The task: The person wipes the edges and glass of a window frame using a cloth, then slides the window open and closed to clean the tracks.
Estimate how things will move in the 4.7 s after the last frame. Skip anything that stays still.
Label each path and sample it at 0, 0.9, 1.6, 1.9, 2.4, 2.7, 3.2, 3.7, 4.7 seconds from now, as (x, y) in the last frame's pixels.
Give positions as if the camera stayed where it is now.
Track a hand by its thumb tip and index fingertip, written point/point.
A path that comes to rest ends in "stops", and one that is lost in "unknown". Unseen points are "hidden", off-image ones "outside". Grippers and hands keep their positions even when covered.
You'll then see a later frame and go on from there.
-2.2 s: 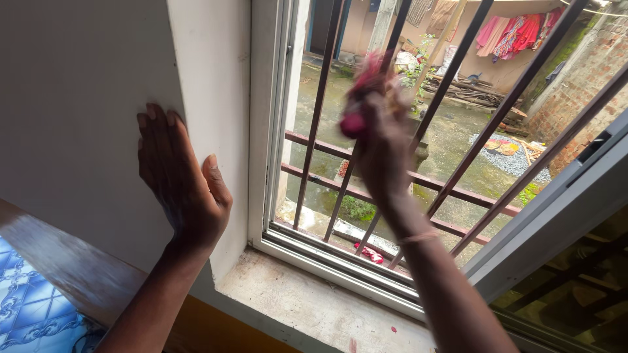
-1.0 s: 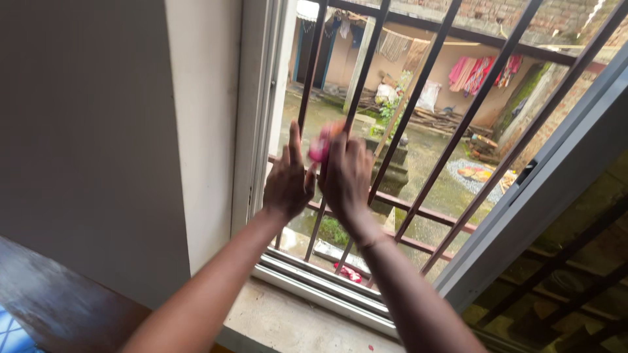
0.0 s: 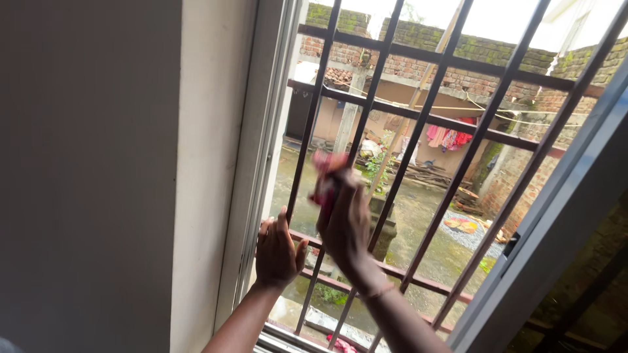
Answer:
red patterned cloth: (331, 175) (388, 110) (367, 126) (370, 130) (367, 126) (371, 122) (372, 124) (371, 123) (355, 43)
left hand: (306, 239)/(282, 210) (314, 253)/(282, 215) (295, 183)/(306, 194) (296, 172)/(306, 201) (293, 158)/(304, 192) (292, 160)/(296, 193) (298, 164)/(294, 196) stops
right hand: (320, 181)/(336, 169) (388, 123)/(397, 115) (392, 120)/(385, 122) (378, 122)/(376, 130) (377, 126)/(376, 124) (386, 118)/(388, 115) (378, 121)/(381, 110) (364, 124)/(384, 109) (352, 70)/(364, 62)

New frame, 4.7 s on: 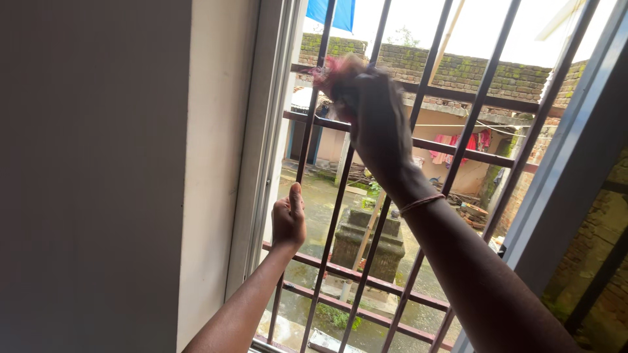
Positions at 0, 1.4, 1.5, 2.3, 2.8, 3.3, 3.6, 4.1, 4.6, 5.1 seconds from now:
red patterned cloth: (341, 80) (340, 176) (336, 193) (317, 254) (334, 285) (311, 283) (296, 278) (288, 283) (295, 286) (304, 287)
right hand: (340, 103)/(349, 96) (334, 187)/(334, 187) (333, 199)/(333, 197) (315, 265)/(319, 255) (325, 309)/(331, 286) (296, 303)/(308, 283) (286, 283)/(298, 261) (283, 291)/(298, 259) (297, 284)/(307, 254) (299, 298)/(303, 266)

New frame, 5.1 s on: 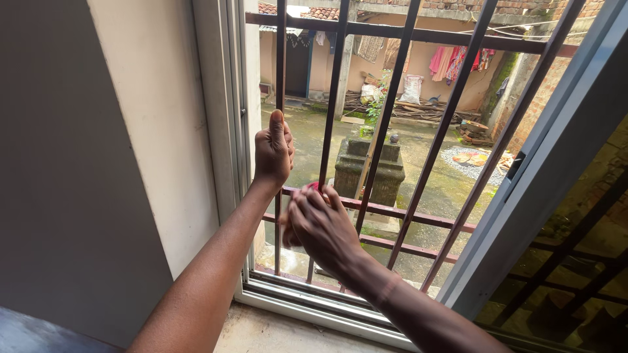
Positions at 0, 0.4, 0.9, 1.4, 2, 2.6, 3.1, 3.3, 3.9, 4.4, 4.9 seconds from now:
red patterned cloth: (296, 214) (327, 216) (323, 213) (334, 241) (324, 250) (324, 248) (343, 267) (376, 258) (352, 251) (367, 257) (360, 258)
right hand: (292, 225)/(292, 193) (326, 220)/(328, 193) (312, 219)/(330, 193) (336, 254)/(337, 225) (325, 252)/(323, 231) (325, 263)/(319, 236) (330, 273)/(342, 244) (360, 260)/(369, 238) (353, 246)/(359, 239) (360, 254)/(370, 249) (363, 252)/(370, 246)

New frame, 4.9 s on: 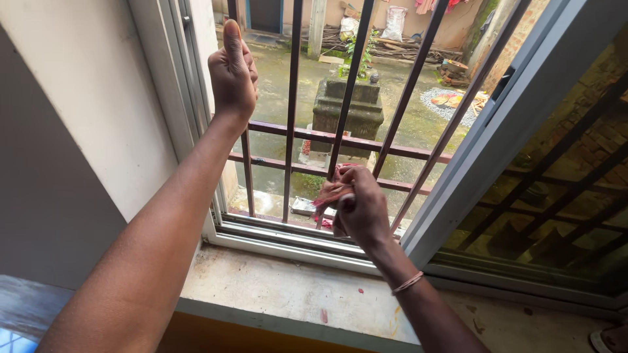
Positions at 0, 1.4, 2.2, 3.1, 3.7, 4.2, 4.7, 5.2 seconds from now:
red patterned cloth: (334, 193) (362, 143) (396, 48) (405, 47) (400, 58) (405, 122) (392, 153) (391, 162)
right hand: (337, 187)/(343, 180) (354, 145)/(384, 126) (379, 40)/(417, 19) (402, 47)/(436, 13) (389, 66)/(414, 29) (392, 142)/(418, 118) (392, 163)/(401, 144) (400, 167)/(399, 146)

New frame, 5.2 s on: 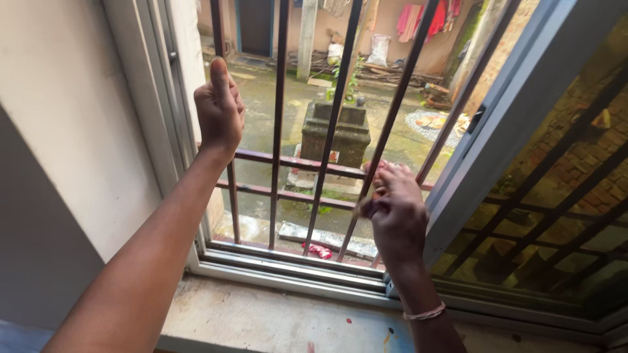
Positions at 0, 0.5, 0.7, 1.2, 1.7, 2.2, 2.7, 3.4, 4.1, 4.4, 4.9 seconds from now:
red patterned cloth: (375, 188) (374, 208) (369, 213) (376, 220) (336, 227) (322, 220) (296, 264) (288, 177) (292, 190) (231, 214) (234, 197)
left hand: (216, 64)/(224, 102) (215, 64)/(223, 102) (216, 66)/(224, 101) (217, 71)/(225, 105) (215, 69)/(224, 103) (222, 73)/(234, 99) (307, 266)/(302, 250) (289, 188)/(272, 176) (280, 193)/(273, 195) (226, 219)/(217, 223) (224, 203)/(224, 200)
right hand: (384, 193)/(383, 173) (372, 226)/(371, 199) (366, 219)/(367, 198) (376, 234)/(373, 209) (321, 237)/(319, 214) (339, 218)/(329, 189) (321, 255)/(313, 238) (341, 287)/(347, 273) (337, 297)/(341, 287) stops

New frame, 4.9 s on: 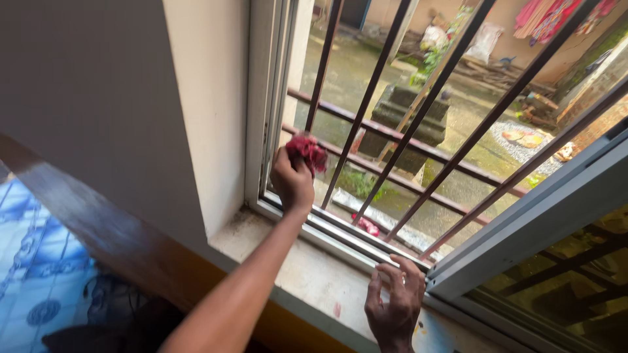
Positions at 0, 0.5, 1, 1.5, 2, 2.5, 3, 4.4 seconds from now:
red patterned cloth: (306, 154) (300, 161) (302, 183) (303, 182) (341, 191) (337, 198) (335, 197) (422, 207)
left hand: (297, 156)/(297, 154) (295, 163)/(297, 160) (294, 176)/(293, 179) (300, 184)/(296, 188) (338, 183)/(331, 191) (333, 186)/(326, 199) (334, 190)/(323, 204) (427, 199)/(410, 204)
right hand: (377, 278)/(381, 272) (374, 252)/(390, 236) (368, 238)/(400, 219) (368, 237)/(398, 217) (369, 237)/(397, 216) (369, 238)/(395, 217) (367, 239)/(392, 219) (401, 251)/(412, 252)

